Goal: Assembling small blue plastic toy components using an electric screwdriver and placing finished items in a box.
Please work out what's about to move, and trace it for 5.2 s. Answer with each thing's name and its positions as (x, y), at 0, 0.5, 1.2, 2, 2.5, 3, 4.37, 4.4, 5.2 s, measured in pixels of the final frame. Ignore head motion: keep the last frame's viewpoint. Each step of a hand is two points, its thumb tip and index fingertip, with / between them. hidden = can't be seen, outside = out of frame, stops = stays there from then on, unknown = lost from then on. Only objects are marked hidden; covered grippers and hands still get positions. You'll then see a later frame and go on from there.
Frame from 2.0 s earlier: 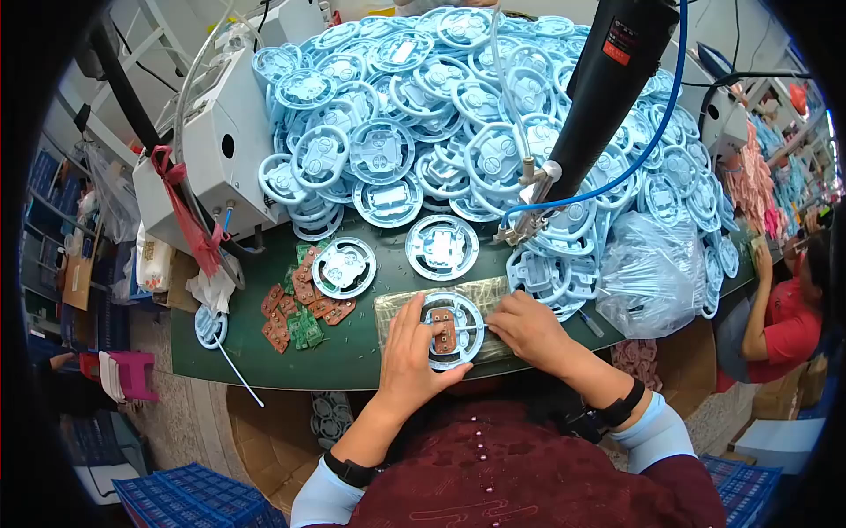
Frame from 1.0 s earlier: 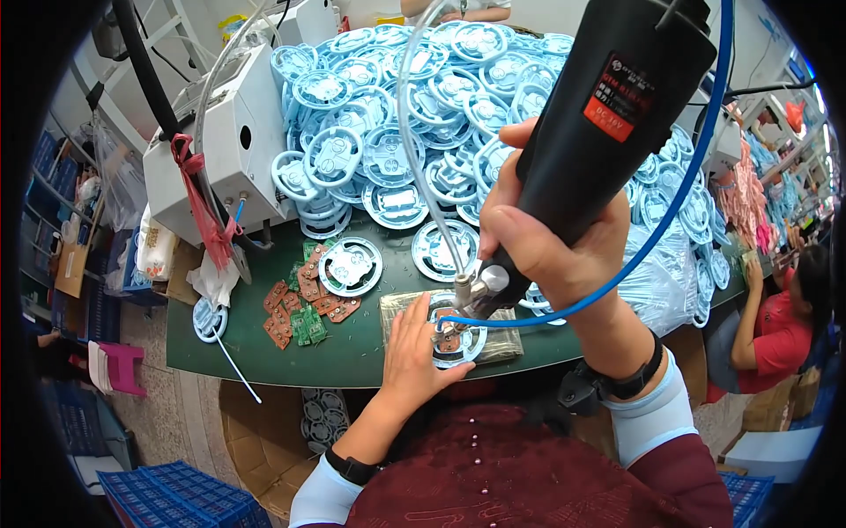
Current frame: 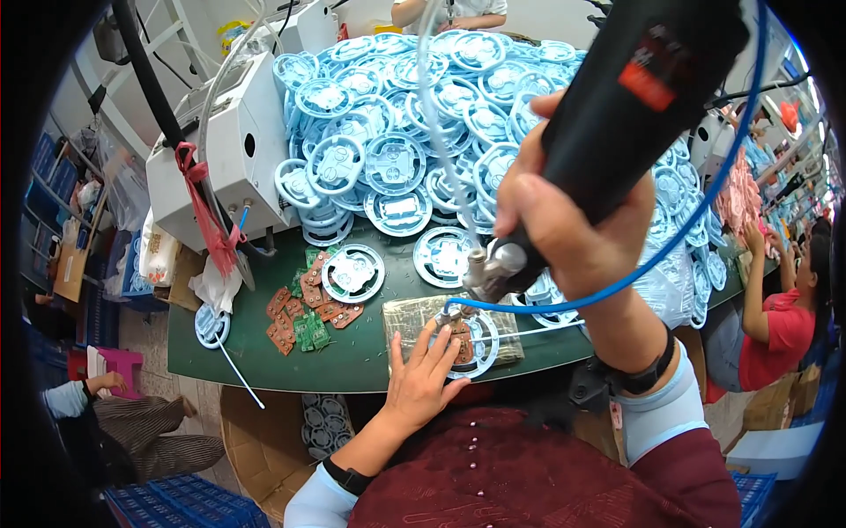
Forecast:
black electric screwdriver: (611, 132) (582, 145) (591, 157) (625, 191) (627, 195) (624, 179) (643, 171) (642, 174) (589, 207)
blue toy wheel with circuit board and antenna: (464, 342) (465, 344) (464, 331) (459, 323) stops
blue toy wheel cover: (353, 273) (353, 273) (353, 273) (353, 273) (353, 273) (353, 273) (352, 270) (354, 269) (380, 302)
left hand: (466, 382)/(456, 342) (465, 383)/(458, 343) (465, 368)/(455, 328) (467, 362)/(459, 326) unknown
right hand: (514, 183)/(530, 101) (484, 205)/(497, 133) (494, 211)/(512, 136) (512, 246)/(533, 173) (523, 255)/(544, 171) (525, 244)/(548, 161) (604, 199)/(619, 133) (598, 201)/(614, 137) (560, 244)/(581, 184)

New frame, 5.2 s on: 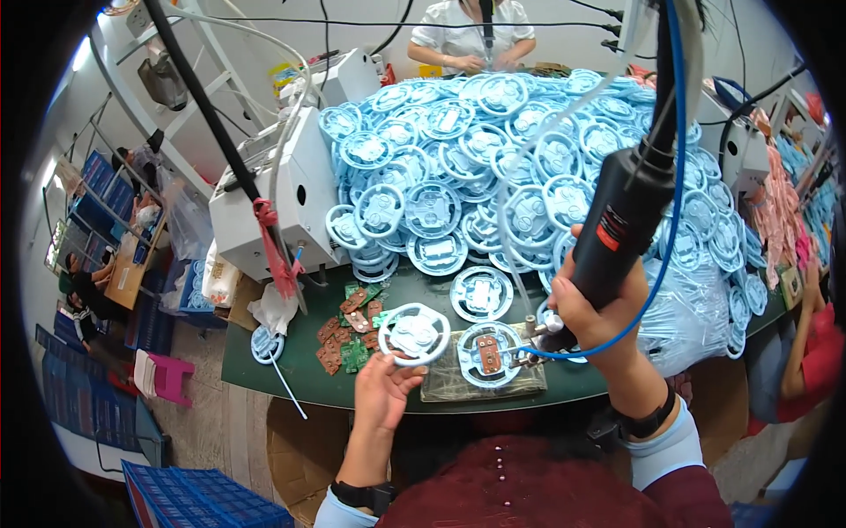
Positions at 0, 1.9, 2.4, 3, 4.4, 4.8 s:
black electric screwdriver: (608, 244) (585, 225) (578, 224) (559, 217) (540, 214) (537, 212)
blue toy wheel with circuit board and antenna: (489, 355) (491, 359) (491, 357) (489, 359) (481, 369) (480, 370)
blue toy wheel cover: (414, 334) (512, 356) (515, 354) (515, 356) (505, 364) (504, 365)
left hand: (386, 356)/(395, 352) (494, 389)/(482, 331) (497, 389)/(487, 333) (497, 384)/(483, 328) (482, 396)/(485, 347) (482, 398)/(483, 350)
right hand: (558, 285)/(577, 228) (546, 281)/(579, 235) (548, 280)/(581, 235) (537, 284)/(567, 230) (515, 280)/(554, 231) (513, 282)/(553, 235)

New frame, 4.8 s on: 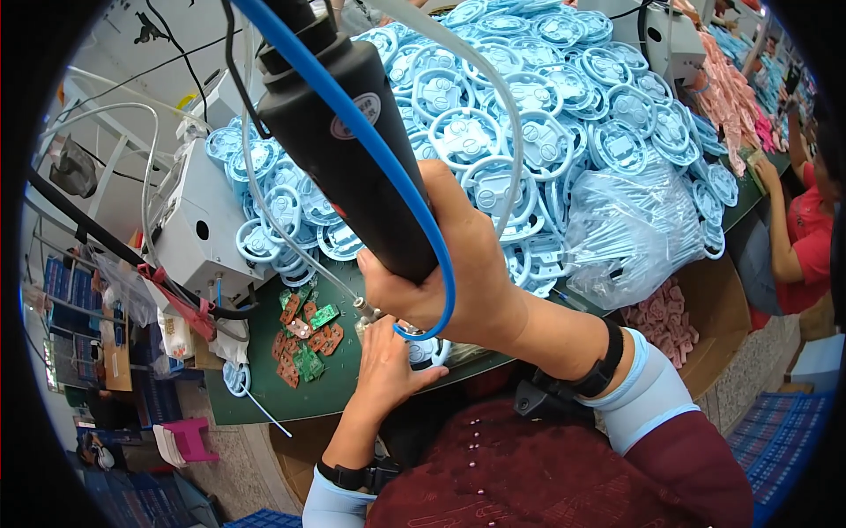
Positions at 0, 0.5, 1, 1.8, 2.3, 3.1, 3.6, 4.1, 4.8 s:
black electric screwdriver: (360, 172) (379, 170) (383, 138) (393, 126) (391, 166) (426, 148) (449, 145) (377, 109) (315, 153)
left hand: (439, 371)/(420, 322) (445, 369)/(429, 337) (443, 371)/(433, 331) (407, 315)/(398, 305) (409, 314)/(402, 309) (435, 352)/(411, 317) (440, 354)/(407, 310) (437, 367)/(401, 326) (443, 372)/(394, 330)
right hand: (364, 262)/(384, 192) (365, 257)/(380, 179) (361, 231)/(381, 156) (339, 219)/(343, 135) (340, 258)/(336, 215) (352, 265)/(358, 170) (374, 254)/(379, 183) (322, 216)/(315, 128) (292, 243)/(282, 178)

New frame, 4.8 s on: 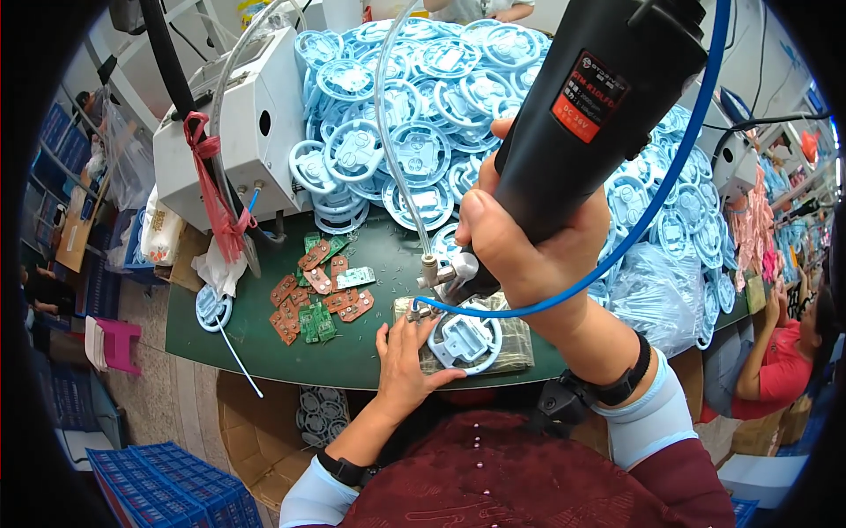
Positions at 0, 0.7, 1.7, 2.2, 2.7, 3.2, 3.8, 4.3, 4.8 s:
black electric screwdriver: (575, 132) (597, 143) (521, 133) (617, 189) (521, 219) (670, 231) (610, 259) (705, 159) (645, 171)
blue toy wheel with circuit board and antenna: (464, 341) (462, 338) (465, 337) (462, 338) (450, 351) (463, 322) (457, 341) (441, 326) (429, 339)
blue toy wheel cover: (464, 339) (462, 337) (465, 334) (463, 337) (450, 351) (464, 321) (457, 341) (442, 324) (429, 338)
left hand: (463, 374)/(429, 318) (454, 372)/(434, 332) (454, 373)/(437, 336) (453, 365)/(431, 330) (459, 368)/(438, 328) (466, 366)/(451, 312) (463, 366)/(457, 311) (473, 350)/(471, 302) (463, 370)/(473, 341)
right hand: (474, 196)/(503, 124) (485, 200)/(514, 121) (441, 203)/(477, 143) (474, 261)/(517, 153) (419, 303)/(449, 236) (538, 290)/(580, 198) (493, 330)/(512, 260) (604, 193)/(643, 133) (531, 229)/(571, 152)

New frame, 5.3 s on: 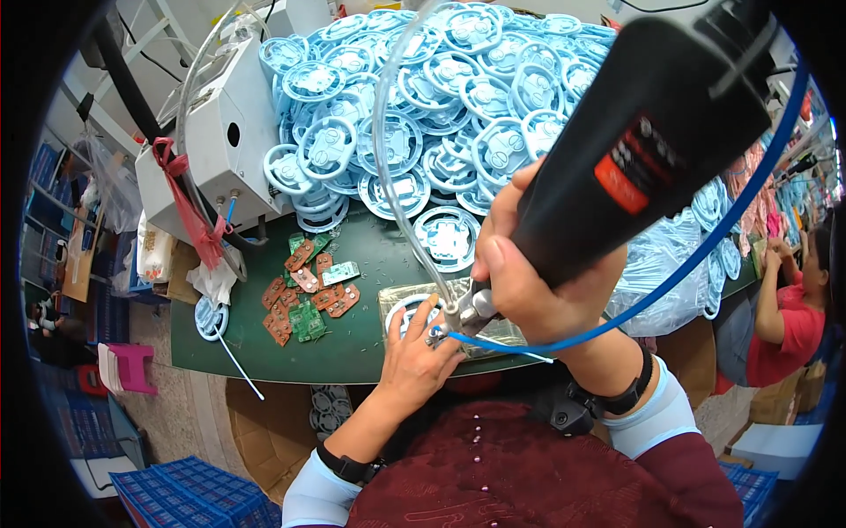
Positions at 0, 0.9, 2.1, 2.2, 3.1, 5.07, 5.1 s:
black electric screwdriver: (615, 165) (598, 123) (616, 87) stops
blue toy wheel with circuit board and antenna: (418, 327) (412, 338) (435, 355) (442, 353) (338, 327) (345, 348) (345, 345)
blue toy wheel cover: (418, 326) (412, 337) (431, 359) (438, 357) (339, 335) (342, 354) (342, 351)
left hand: (460, 357)/(467, 331) (412, 367)/(401, 320) (434, 377)/(421, 356) (440, 378)/(430, 354) (300, 345)/(370, 312) (297, 353)/(315, 319) (297, 349)/(318, 311)
right hand: (486, 240)/(513, 163) (528, 167)/(561, 123) (441, 388)/(470, 368) (446, 380)/(474, 368) (446, 352)/(454, 343) (384, 366)/(376, 329) (383, 369)/(377, 338)

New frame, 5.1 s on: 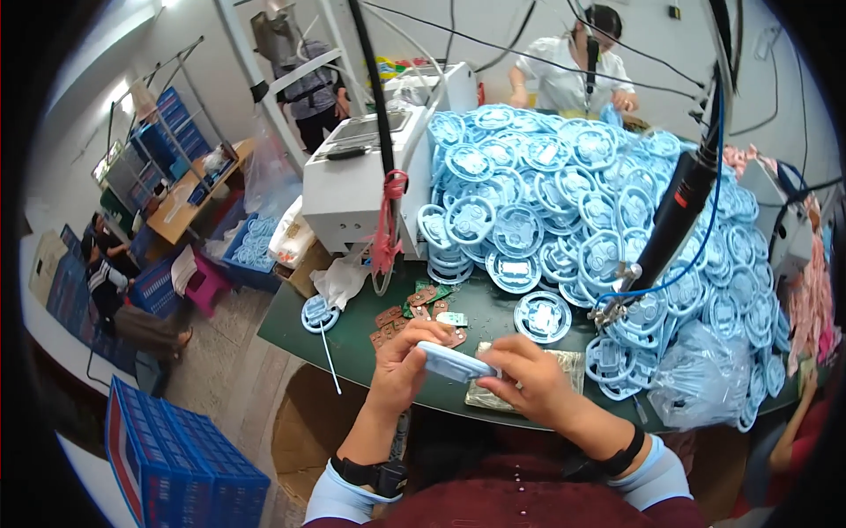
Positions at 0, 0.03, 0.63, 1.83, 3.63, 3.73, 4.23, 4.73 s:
blue toy wheel with circuit board and antenna: (456, 363) (456, 361) (475, 369) (342, 446) hidden hidden hidden hidden
blue toy wheel cover: (452, 367) (452, 365) (470, 371) (342, 446) hidden hidden hidden hidden
blue toy wheel shell: (542, 317) (542, 317) (542, 317) (537, 317) (589, 360) (592, 358) (551, 377) (549, 376)
brown circuit board: hidden hidden hidden hidden (452, 346) (481, 365) (498, 367) (500, 382)
left hand: (422, 354)/(440, 337) (422, 351)/(443, 333) (480, 379)/(483, 336) (351, 442)/(343, 434) (442, 342)/(452, 333) (475, 358)/(484, 349) (485, 367)/(489, 356) (493, 381)/(501, 373)
right hand: (477, 386)/(483, 356) (475, 388)/(481, 364) (473, 393)/(499, 386) (562, 331)/(552, 312) (591, 377)/(603, 363) (593, 376)/(604, 367) (589, 372)/(583, 374) (560, 410)/(558, 395)

